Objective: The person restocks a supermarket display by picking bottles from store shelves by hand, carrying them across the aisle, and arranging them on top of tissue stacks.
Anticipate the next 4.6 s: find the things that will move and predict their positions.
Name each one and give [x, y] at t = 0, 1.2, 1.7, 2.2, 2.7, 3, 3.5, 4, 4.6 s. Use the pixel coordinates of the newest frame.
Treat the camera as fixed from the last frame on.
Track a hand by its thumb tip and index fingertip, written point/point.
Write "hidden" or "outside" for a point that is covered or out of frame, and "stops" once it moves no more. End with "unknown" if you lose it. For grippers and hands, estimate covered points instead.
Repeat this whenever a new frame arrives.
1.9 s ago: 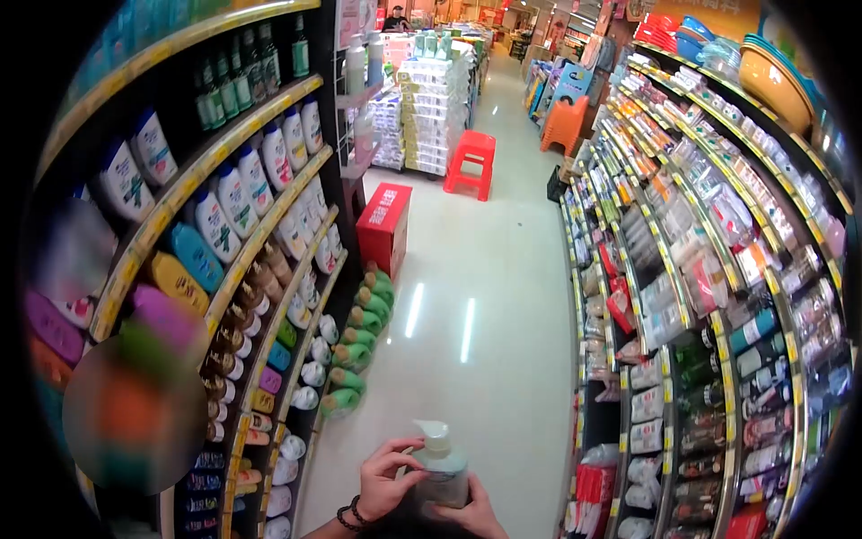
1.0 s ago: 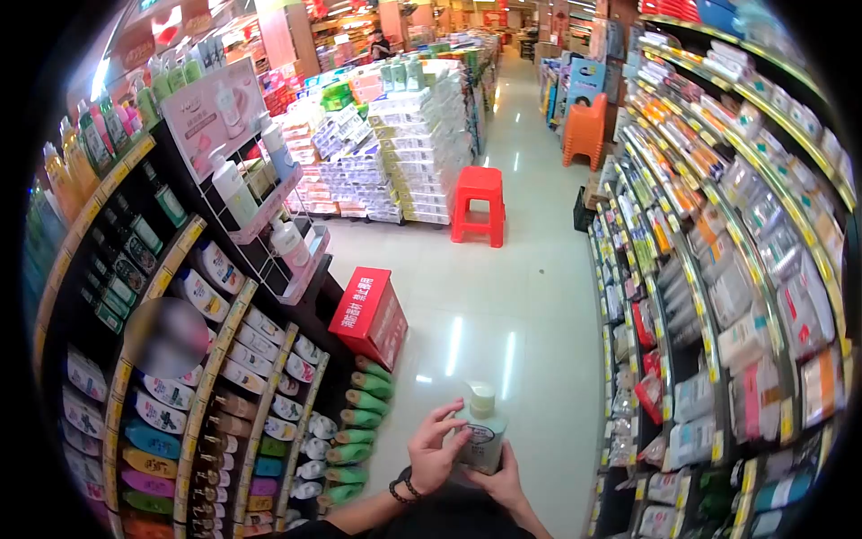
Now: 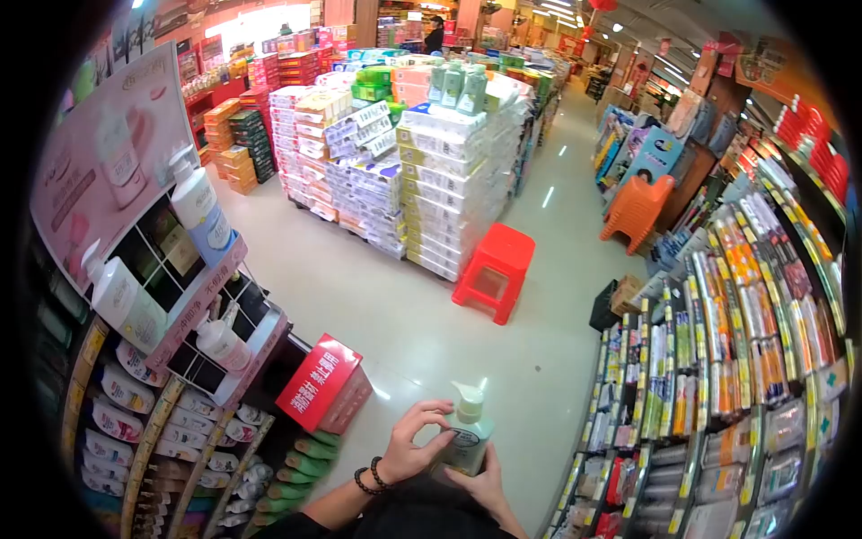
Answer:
pale green pump bottle: [466, 434] [445, 185] [412, 139] [402, 121] [412, 93] [416, 86] [419, 82] [429, 82] [434, 88]
left hand: [451, 435]/[447, 426] [440, 187]/[439, 181] [408, 139]/[407, 134] [399, 121]/[398, 117] [409, 95]/[409, 90] [412, 88]/[412, 82] [416, 91]/[414, 86] [426, 91]/[424, 83] [426, 101]/[426, 90]
right hand: [445, 470]/[466, 441] [441, 219]/[445, 210] [411, 167]/[415, 161] [400, 146]/[403, 142] [406, 113]/[411, 111] [409, 106]/[415, 104] [413, 91]/[422, 88] [419, 102]/[426, 97] [421, 103]/[424, 101]

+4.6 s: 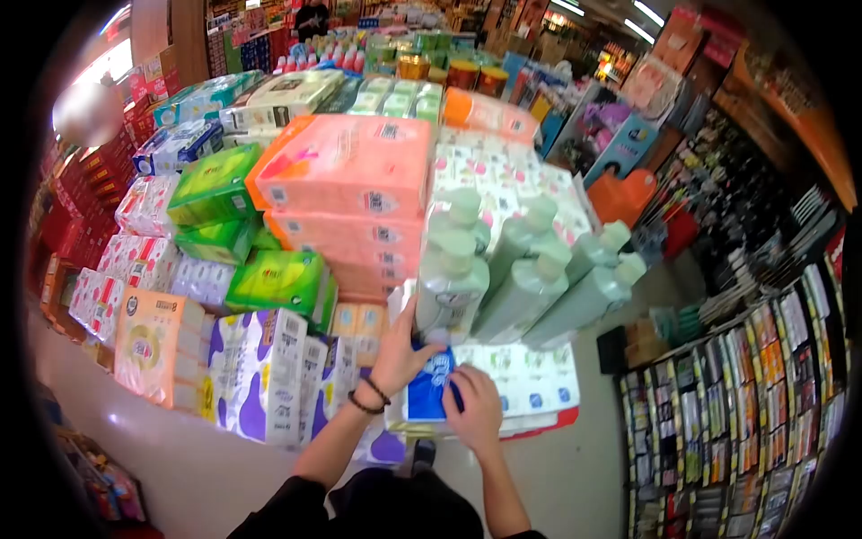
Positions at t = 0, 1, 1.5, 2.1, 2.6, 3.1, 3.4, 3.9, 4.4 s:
left hand: [443, 347]/[416, 293] [420, 394]/[413, 363] [430, 476]/[428, 460] [604, 489]/[613, 478] [660, 494]/[664, 490] outside outside outside unknown
right hand: [448, 386]/[454, 375] [463, 414]/[464, 407] [541, 489]/[541, 484] [612, 506]/[613, 499] [667, 516]/[668, 511] outside outside outside unknown

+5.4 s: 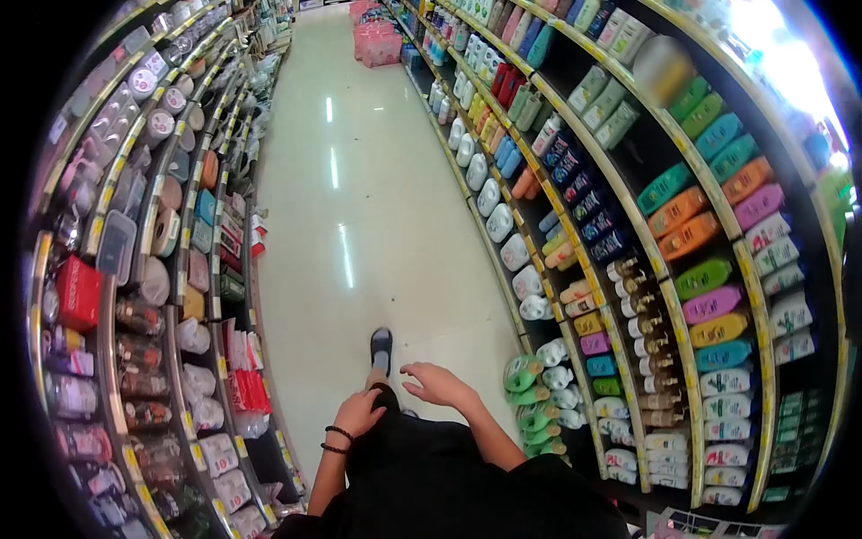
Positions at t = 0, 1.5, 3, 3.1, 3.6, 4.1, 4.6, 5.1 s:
pale green pump bottle: hidden [583, 64] [532, 65] [518, 75] [489, 122] [557, 255] [585, 434] outside
left hand: [384, 409]/[379, 392] [545, 75]/[551, 69] [508, 77]/[518, 81] [486, 87]/[499, 94] [489, 129]/[511, 133] [531, 262]/[538, 272] [558, 424]/[560, 438] outside
right hand: [405, 386]/[405, 372] [533, 90]/[530, 88] [520, 84]/[528, 95] [513, 89]/[523, 103] [480, 137]/[493, 164] [517, 255]/[518, 294] [548, 403]/[536, 431] outside

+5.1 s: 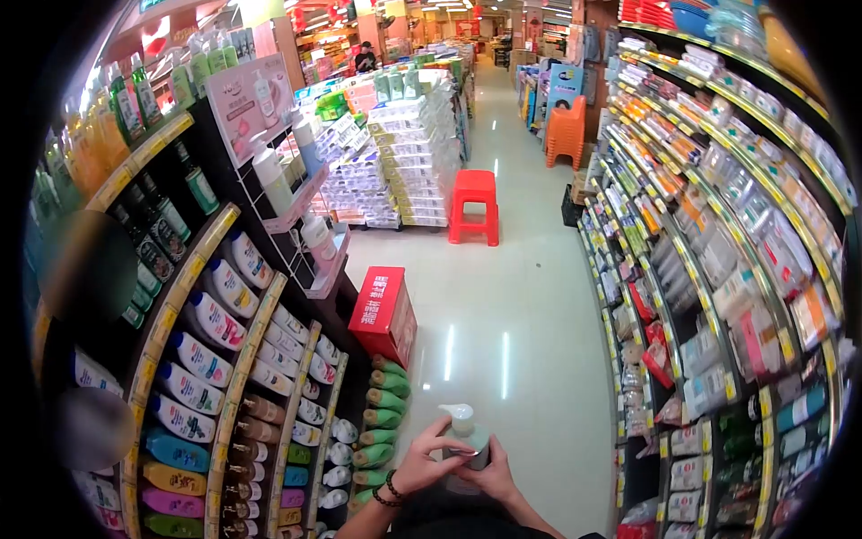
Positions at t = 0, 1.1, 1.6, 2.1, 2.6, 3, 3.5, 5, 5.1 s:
pale green pump bottle: [466, 445] [455, 171] [451, 131] [428, 118] [403, 102] [395, 90] [392, 77] [393, 85] [393, 86]
left hand: [467, 461]/[470, 446] [459, 195]/[459, 189] [452, 150]/[450, 146] [432, 133]/[430, 130] [407, 116]/[404, 112] [398, 108]/[387, 105] [394, 97]/[389, 91] stops
right hand: [453, 466]/[470, 438] [453, 210]/[461, 203] [448, 161]/[451, 157] [429, 144]/[432, 142] [404, 122]/[407, 121] [394, 104]/[398, 102] [393, 85]/[396, 79] [410, 95]/[417, 90] [409, 96]/[418, 90]

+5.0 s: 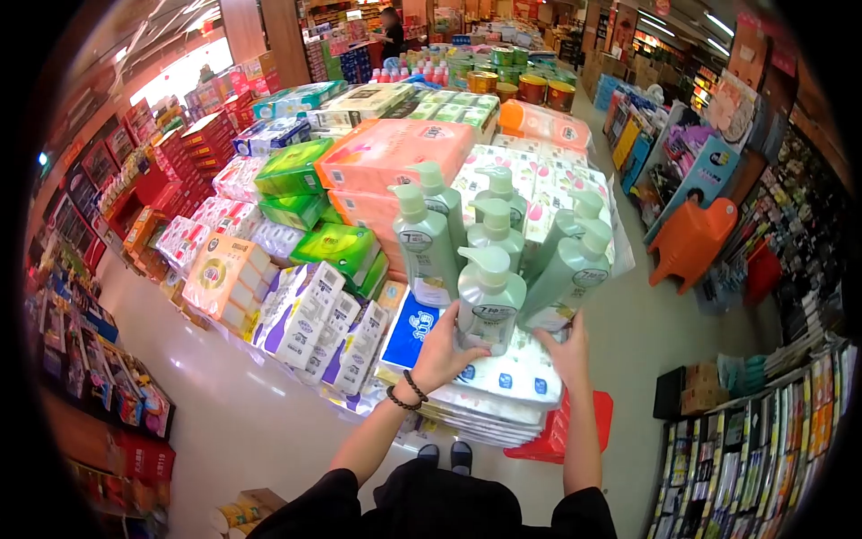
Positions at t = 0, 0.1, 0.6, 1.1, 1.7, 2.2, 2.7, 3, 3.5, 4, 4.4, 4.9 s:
right hand: [539, 331]/[567, 303] [537, 332]/[567, 301] [537, 332]/[560, 308] [535, 335]/[562, 308] [542, 359]/[564, 339] [544, 358]/[563, 340] [544, 359]/[563, 340] [543, 359]/[562, 339] [545, 359]/[562, 339] [545, 365]/[564, 346] [557, 393]/[568, 380] [554, 414]/[559, 402]

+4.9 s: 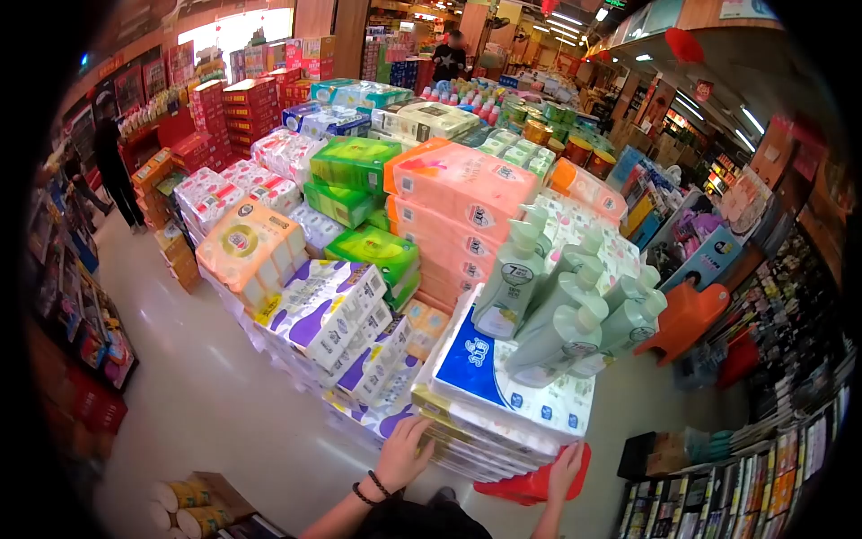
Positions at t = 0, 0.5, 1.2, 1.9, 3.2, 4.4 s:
left hand: [433, 442]/[431, 420] [537, 505]/[550, 486] outside outside unknown
right hand: [575, 447]/[577, 438] [599, 502]/[587, 499] outside outside unknown

